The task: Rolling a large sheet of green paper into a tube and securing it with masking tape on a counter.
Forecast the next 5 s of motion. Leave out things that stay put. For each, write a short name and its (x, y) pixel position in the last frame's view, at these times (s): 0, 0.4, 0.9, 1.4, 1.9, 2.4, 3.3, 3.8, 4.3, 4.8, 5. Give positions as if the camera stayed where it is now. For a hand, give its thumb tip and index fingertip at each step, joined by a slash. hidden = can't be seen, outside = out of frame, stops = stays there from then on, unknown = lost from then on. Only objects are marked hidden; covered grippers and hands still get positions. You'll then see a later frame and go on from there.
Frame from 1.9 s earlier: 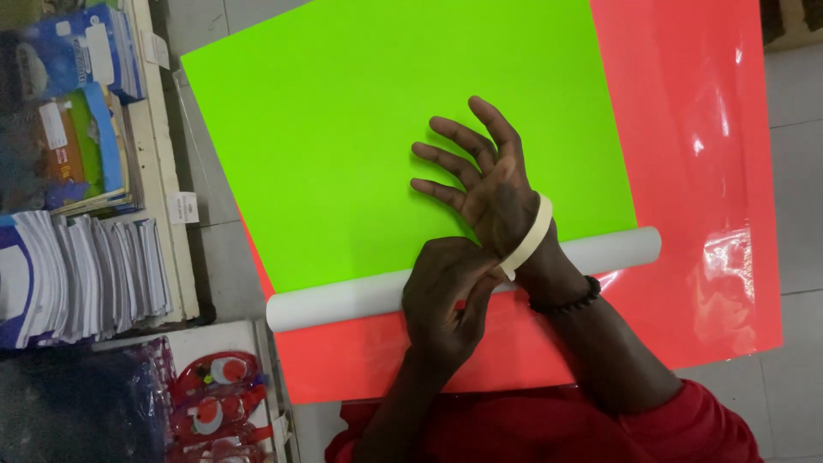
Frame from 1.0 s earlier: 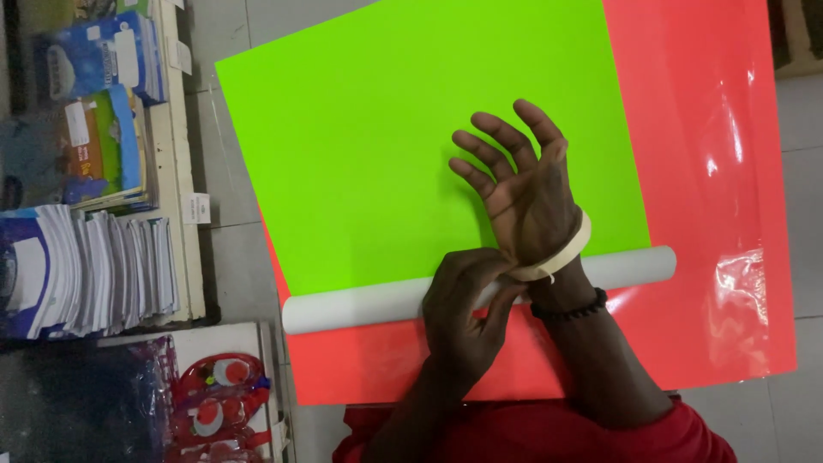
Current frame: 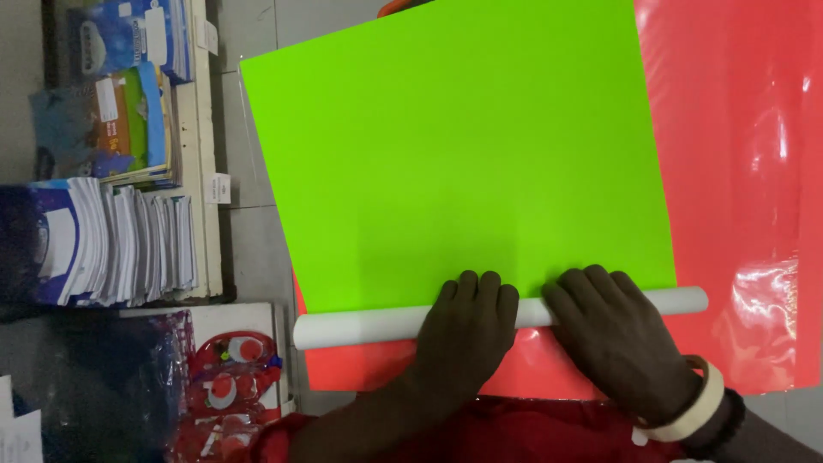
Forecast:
green paper sheet with white back: (469, 167) (474, 134) (528, 127) (537, 126) (500, 132) (548, 125) (531, 133) (526, 129) (537, 122) (545, 124) (545, 131)
roll of masking tape: (682, 401) (750, 372) (746, 361) (731, 373) (708, 345) (666, 335) (704, 377) (697, 361) (676, 355) (714, 355) (717, 356)
left hand: (496, 297)/(498, 308) (480, 260)/(490, 268) (423, 237)/(439, 246) (313, 254)/(391, 254) (187, 363)/(257, 171) (463, 289)/(442, 253) (460, 249)/(471, 263) (481, 246)/(485, 257) (446, 227)/(414, 179) (418, 195)/(390, 125) (421, 193)/(392, 124)
right hand: (559, 313)/(554, 307) (599, 276)/(618, 282) (646, 233)/(669, 258) (686, 224)/(704, 242) (603, 213)/(642, 251) (578, 258)/(578, 260) (586, 283)/(602, 272) (577, 280)/(576, 247) (571, 280)/(571, 249) (570, 291)/(570, 253) (562, 289)/(561, 258)

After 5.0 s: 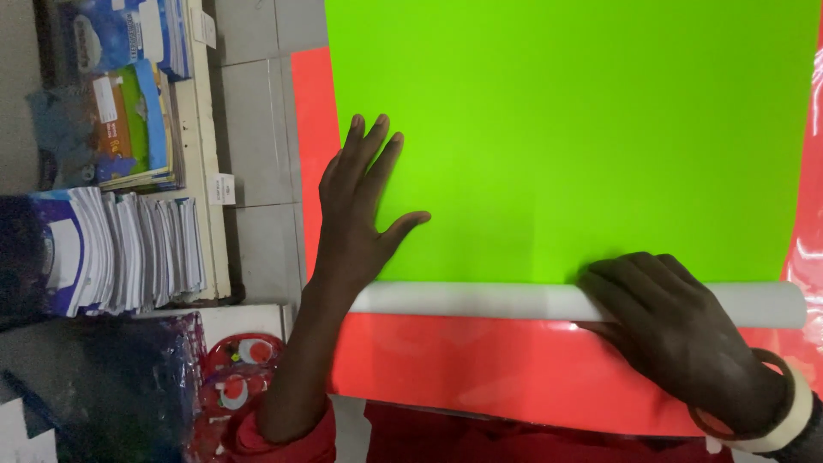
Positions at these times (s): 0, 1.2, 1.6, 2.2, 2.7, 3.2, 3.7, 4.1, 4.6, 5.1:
green paper sheet with white back: (568, 148) (564, 150) (566, 149) (560, 143) (569, 134) (567, 133) (548, 142) (552, 168) (552, 187) (553, 180)
roll of masking tape: (755, 405) (741, 412) (763, 397) (782, 361) (784, 392) (769, 399) (780, 388) hidden hidden hidden
left hand: (431, 212)/(399, 139) (535, 324)/(521, 283) (551, 299)/(517, 274) (523, 242)/(511, 257) (524, 209)/(507, 232) (536, 214)/(527, 179) (574, 265)/(536, 227) (563, 297)/(531, 257) (577, 317)/(549, 272) (589, 293)/(541, 269)
right hand: (582, 317)/(582, 283) (596, 316)/(613, 292) (598, 286)/(614, 272) (623, 211)/(640, 211) (595, 239)/(620, 249) (582, 210)/(619, 242) (569, 197)/(607, 221) (715, 233)/(724, 266) (693, 245)/(705, 284) (626, 235)/(646, 262)

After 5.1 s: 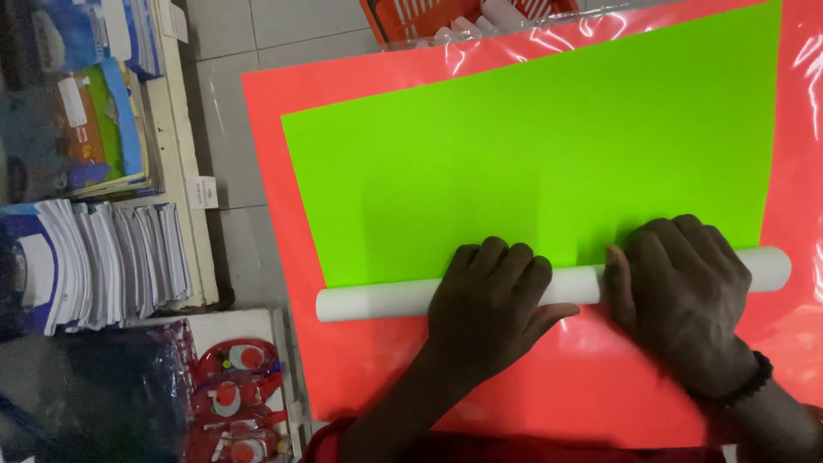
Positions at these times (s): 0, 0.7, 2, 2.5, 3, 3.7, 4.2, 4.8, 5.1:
green paper sheet with white back: (540, 186) (537, 191) (480, 260) (438, 236) (442, 247) (525, 218) (533, 223) (537, 227) (551, 223)
left hand: (580, 305)/(529, 281) (580, 303)/(547, 265) (502, 340)/(496, 336) (472, 339)/(473, 334) (528, 312)/(528, 323) (482, 329)/(469, 298) (492, 332)/(480, 297) (522, 332)/(488, 300) (527, 329)/(491, 290)
right hand: (617, 244)/(638, 271) (620, 223)/(644, 266) (607, 344)/(612, 340) unknown

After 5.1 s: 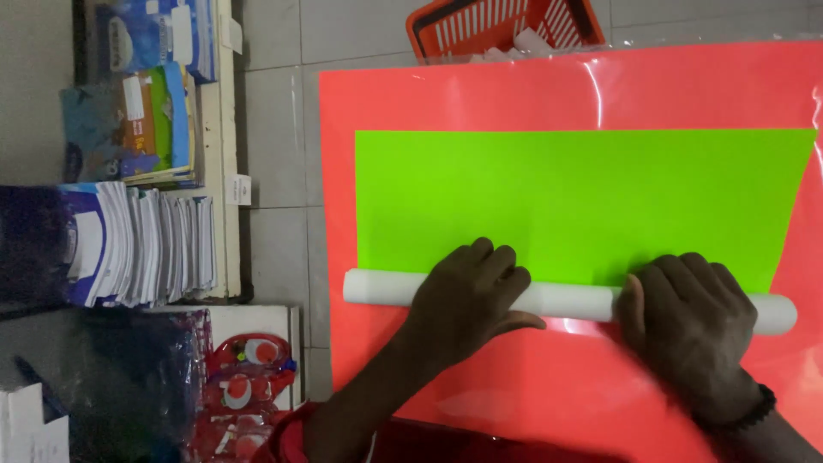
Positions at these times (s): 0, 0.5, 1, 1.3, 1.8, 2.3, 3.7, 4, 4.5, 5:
green paper sheet with white back: (572, 225) (571, 223) (576, 219) (573, 218) (582, 207) (578, 212) (586, 181) (582, 179) (586, 169) (439, 205)
roll of masking tape: hidden hidden hidden hidden hidden hidden (776, 384) (780, 414) (812, 434) hidden
left hand: (543, 324)/(513, 283) (553, 313)/(518, 271) (562, 267)/(528, 264) (550, 230)/(528, 247) (579, 197)/(554, 217) (587, 166)/(553, 187) (578, 101)/(563, 110) (558, 114)/(559, 114) (521, 211)/(520, 217) (507, 211)/(498, 220)
right hand: (636, 273)/(645, 301) (586, 279)/(608, 288) (609, 241)/(623, 275) (596, 243)/(614, 270) (611, 207)/(626, 238) (601, 193)/(619, 217) (628, 101)/(631, 107) (594, 142)/(609, 130) (580, 182)/(598, 158) (552, 295)/(585, 246)

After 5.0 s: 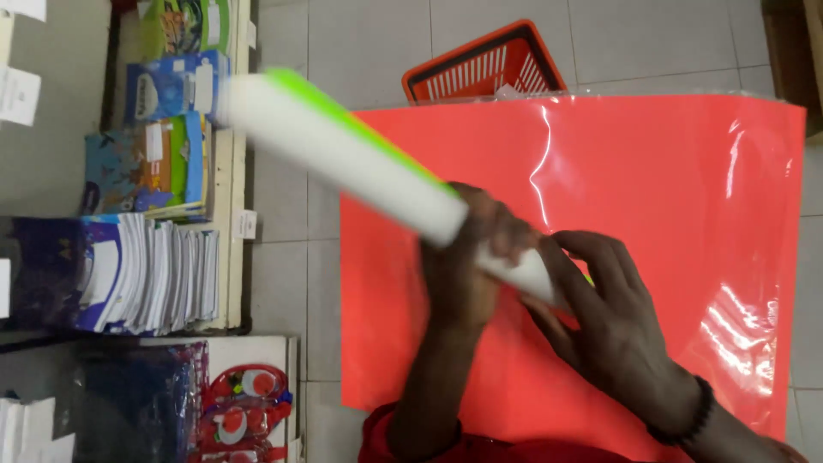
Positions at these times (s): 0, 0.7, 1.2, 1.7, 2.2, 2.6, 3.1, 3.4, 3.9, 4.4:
green paper sheet with white back: (431, 208) (405, 224) (432, 268) (439, 291) (443, 295) (444, 312) (489, 319) (489, 296) (505, 311) (441, 161)
left hand: (482, 205)/(476, 214) (426, 200)/(417, 201) (461, 245)/(451, 249) (448, 255)/(436, 266) (452, 257)/(434, 271) (404, 298)/(411, 290) (465, 347)/(450, 342) (455, 295)/(457, 296) (522, 346)/(477, 325) (455, 200)/(506, 227)
right hand: (526, 287)/(548, 242) outside (767, 439)/(694, 306) (626, 356)/(624, 295) (630, 345)/(613, 280) (658, 343)/(613, 331) (787, 319)/(720, 226) (524, 352)/(526, 292) (539, 306)/(537, 311) (504, 294)/(515, 227)

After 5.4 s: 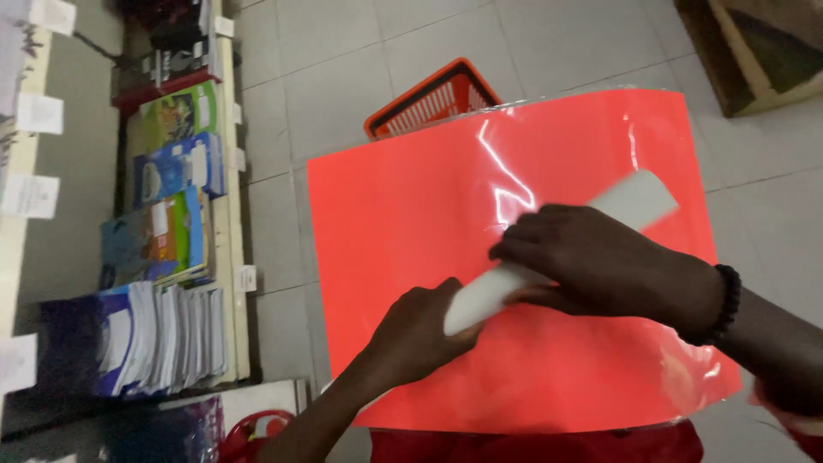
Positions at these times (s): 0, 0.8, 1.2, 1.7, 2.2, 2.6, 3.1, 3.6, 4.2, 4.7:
green paper sheet with white back: (489, 293) (607, 278) (548, 207) (529, 186) (446, 213) (440, 201) (367, 216) (389, 239) (413, 230) (407, 231)
roll of masking tape: hidden hidden hidden hidden (531, 240) (486, 241) (433, 232) (450, 226) (474, 259) (460, 253)
left hand: (475, 326)/(456, 316) (610, 298)/(610, 246) (531, 237)/(532, 190) (504, 219)/(501, 180) (457, 257)/(432, 231) (457, 263)/(431, 271) (403, 245)/(389, 238) (425, 295)/(446, 270) (441, 272)/(410, 272) (434, 260)/(425, 257)
right hand: (508, 302)/(510, 265) (493, 58)/(486, 56) (458, 143)/(457, 131) (443, 184)/(444, 176) (447, 187)/(430, 177) (411, 201)/(391, 188) (410, 275)/(397, 234) (465, 245)/(451, 246) (479, 272)/(487, 287) (466, 271)/(466, 279)

